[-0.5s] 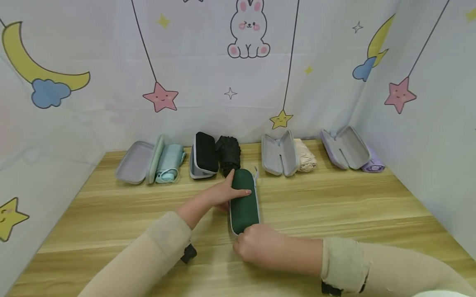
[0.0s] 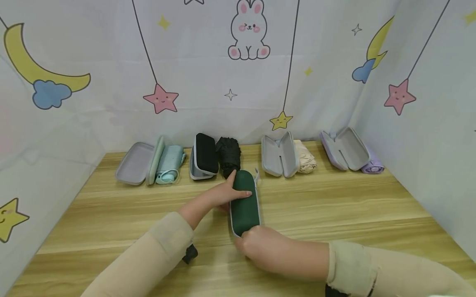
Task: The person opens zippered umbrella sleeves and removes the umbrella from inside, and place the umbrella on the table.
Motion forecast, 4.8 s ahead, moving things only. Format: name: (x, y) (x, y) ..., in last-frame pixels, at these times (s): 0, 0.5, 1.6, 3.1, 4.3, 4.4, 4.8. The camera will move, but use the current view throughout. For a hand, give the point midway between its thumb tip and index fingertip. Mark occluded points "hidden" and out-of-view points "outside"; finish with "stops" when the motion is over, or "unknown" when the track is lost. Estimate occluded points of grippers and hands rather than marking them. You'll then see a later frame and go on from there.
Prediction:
dark green zippered umbrella case: (245, 204) (249, 204) (247, 210) (247, 208) (260, 206) stops
left hand: (238, 179) (240, 179) (238, 182) (227, 191) (239, 207) stops
right hand: (241, 248) (249, 245) (262, 204) (236, 227) (247, 196) (245, 195) (237, 199)

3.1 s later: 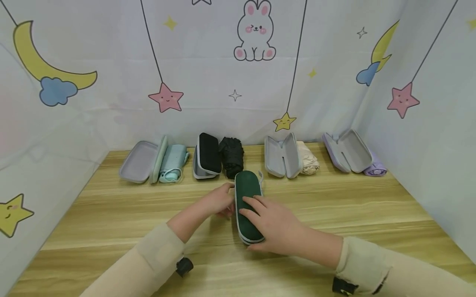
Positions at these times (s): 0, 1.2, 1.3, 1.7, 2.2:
dark green zippered umbrella case: (250, 208) (263, 206) (262, 206) (261, 204) (244, 213)
dark green folded umbrella: hidden (257, 207) (257, 207) (257, 206) (259, 196)
left hand: (230, 190) (242, 207) (242, 206) (241, 207) (224, 203)
right hand: (240, 227) (251, 196) (248, 195) (240, 199) (244, 188)

